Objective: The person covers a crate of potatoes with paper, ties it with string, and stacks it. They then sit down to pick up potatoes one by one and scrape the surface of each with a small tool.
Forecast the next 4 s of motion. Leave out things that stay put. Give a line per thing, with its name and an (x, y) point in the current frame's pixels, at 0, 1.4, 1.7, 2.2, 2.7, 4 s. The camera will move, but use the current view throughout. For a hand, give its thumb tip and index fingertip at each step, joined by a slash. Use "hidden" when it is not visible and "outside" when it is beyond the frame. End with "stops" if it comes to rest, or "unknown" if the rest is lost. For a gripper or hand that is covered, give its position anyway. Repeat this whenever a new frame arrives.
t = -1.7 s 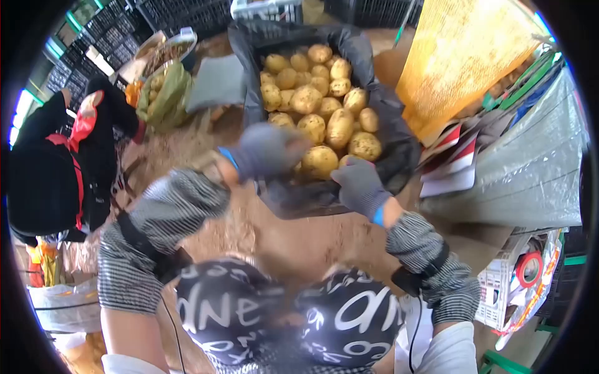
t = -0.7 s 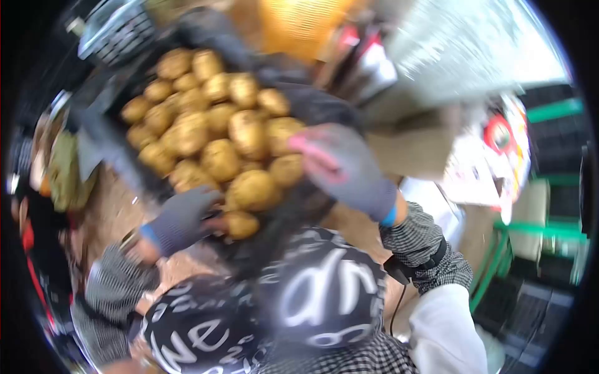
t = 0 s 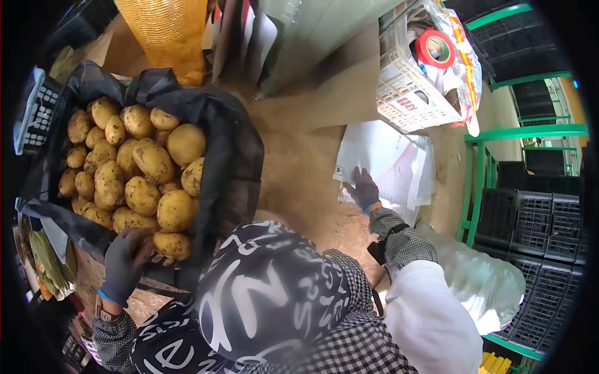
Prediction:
black liner bag: (150, 173) (150, 173) (150, 173) (150, 161) (152, 164) (129, 172)
white printed paper sheet: (379, 168) (85, 220) (88, 199) (103, 192) (109, 190) (94, 207)
left hand: (149, 245)/(147, 233) (91, 259)/(72, 246) (59, 246)/(29, 245) (126, 192)/(112, 158) (126, 187)/(113, 155) (157, 168)/(160, 159)
right hand: (350, 183)/(359, 166) (117, 226)/(86, 194) (102, 199)/(84, 163) (165, 63)/(170, 58) (202, 88)/(210, 74) (135, 95)/(150, 114)

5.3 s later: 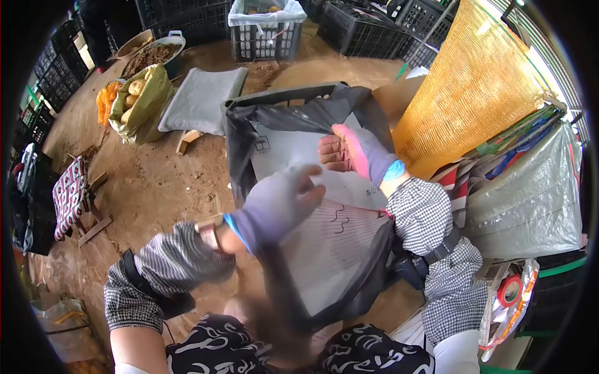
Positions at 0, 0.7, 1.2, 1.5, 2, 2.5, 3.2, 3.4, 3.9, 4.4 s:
black liner bag: (314, 201) (335, 212) (330, 212) (327, 207) (317, 240) (321, 242) (332, 221) stops
red string: (382, 213) (398, 223) (380, 208) (356, 218) (347, 209) (353, 213) (338, 208) (339, 206) (345, 214) (334, 214)
left hand: (323, 195)/(318, 187) (326, 123)/(336, 125) (363, 236)/(367, 227) (347, 243)/(352, 234) (327, 215)/(329, 218) (343, 213)/(342, 210) (335, 232)/(330, 228) (334, 230)/(329, 225) (336, 248)/(334, 247) (323, 246)/(320, 240)
right hand: (334, 126)/(321, 143) (404, 178)/(412, 185) (419, 127)/(384, 137) (356, 150)/(342, 140) (315, 336)/(305, 322) (283, 346)/(282, 339) (393, 221)/(391, 217) (396, 229)/(402, 229) (387, 205)/(385, 212) (391, 282)/(392, 271)

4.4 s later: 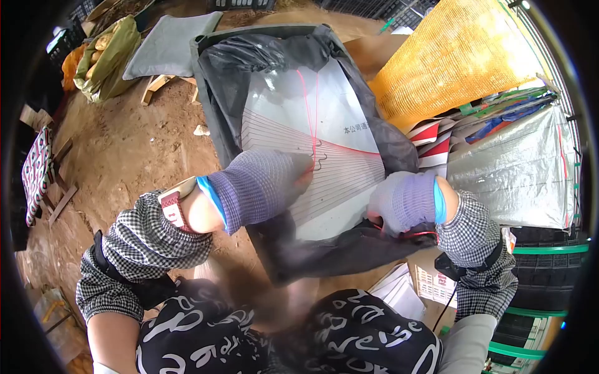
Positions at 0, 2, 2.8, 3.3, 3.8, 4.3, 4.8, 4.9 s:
red string: (314, 145) (321, 114) (306, 107) (316, 97) (320, 116) (329, 96) (335, 112) (334, 113)
left hand: (301, 181)/(297, 175) (165, 68)/(151, 95) (171, 71)/(153, 48) (295, 104)/(288, 98) (287, 129)/(289, 130) (314, 96)/(322, 85) (320, 138)/(335, 123) (322, 142)/(335, 133)
right hand: (378, 229)/(377, 217) (433, 113)/(431, 120) (410, 105)/(409, 93) (354, 104)/(350, 106) (369, 92)/(363, 87) (350, 83)/(339, 83) (333, 136)/(309, 117) (333, 141)/(306, 114)

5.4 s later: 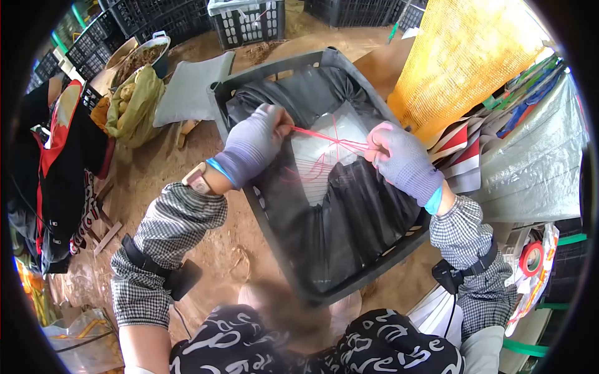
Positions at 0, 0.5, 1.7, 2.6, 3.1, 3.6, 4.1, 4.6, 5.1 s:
red string: (333, 142) (331, 144) (309, 178) hidden hidden hidden hidden hidden hidden
left hand: (288, 126)/(285, 116) (305, 107)/(312, 72) (291, 83)/(283, 88) unknown
right hand: (369, 152)/(381, 151) (418, 155)/(423, 120) (373, 259)/(378, 259) unknown

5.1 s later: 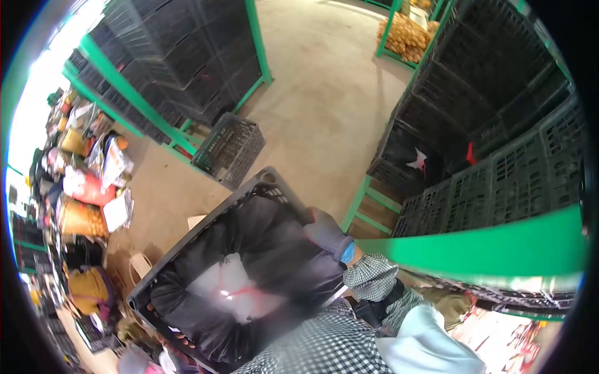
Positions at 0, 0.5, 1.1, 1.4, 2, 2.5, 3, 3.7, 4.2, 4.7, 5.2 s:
black plastic crate of potatoes: (241, 279) (278, 152) (334, 88) (381, 90) (425, 129) (417, 134) (424, 136) (418, 141) (431, 143) (433, 141) (424, 142)
black liner bag: (241, 280) (279, 146) (338, 80) (389, 82) (430, 124) (421, 128) (429, 131) (423, 136) (436, 139) (435, 138) (429, 138)
white printed paper sheet: (232, 290) (277, 147) (335, 79) (388, 78) (430, 122) (421, 126) (430, 129) (423, 132) (438, 133) stops
red string: (236, 292) (285, 118) (351, 51) (407, 62) (447, 113) (437, 117) (447, 121) (440, 125) (450, 126) (453, 127) (431, 139)
left hand: (161, 337)/(173, 332) (184, 123)/(196, 134) (282, 38)/(284, 50) (324, 45)/(327, 56) (390, 99)/(388, 102) (383, 99)/(384, 104) (391, 102)/(391, 107) (393, 105)/(392, 111) (398, 107)/(398, 115) (407, 108)/(415, 112) (404, 109)/(408, 109)
right hand: (304, 224)/(304, 214) (366, 168)/(369, 161) (393, 118)/(398, 120) (426, 109)/(426, 112) (462, 140)/(462, 143) (451, 148)/(450, 152) (459, 150)/(458, 152) (450, 156)/(449, 159) (470, 120)/(472, 119) (401, 137)/(401, 146) (403, 135)/(404, 144)

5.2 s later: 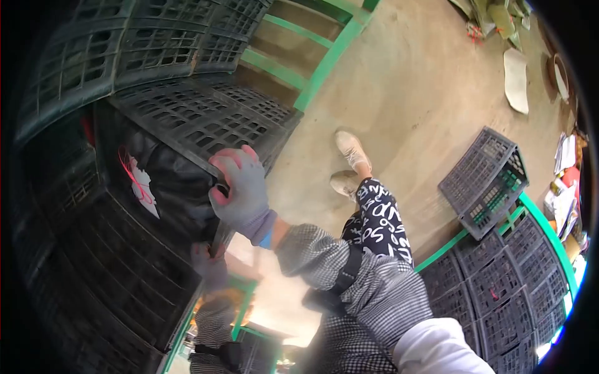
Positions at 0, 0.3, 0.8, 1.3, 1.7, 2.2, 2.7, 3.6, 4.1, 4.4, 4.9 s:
black plastic crate of potatoes: (178, 168) (174, 176) (161, 166) (161, 166) (161, 166) (161, 166) hidden hidden hidden hidden hidden
black liner bag: (164, 178) (159, 184) (147, 182) (147, 182) hidden hidden hidden hidden hidden hidden hidden
red string: (134, 178) (130, 187) (102, 202) (102, 202) hidden hidden hidden hidden hidden hidden hidden
left hand: (218, 243)/(210, 245) (220, 246)/(212, 247) (305, 269)/(272, 251) unknown
right hand: (217, 187)/(214, 159) (216, 194)/(216, 163) (510, 226)/(509, 221) (569, 163)/(569, 166) unknown

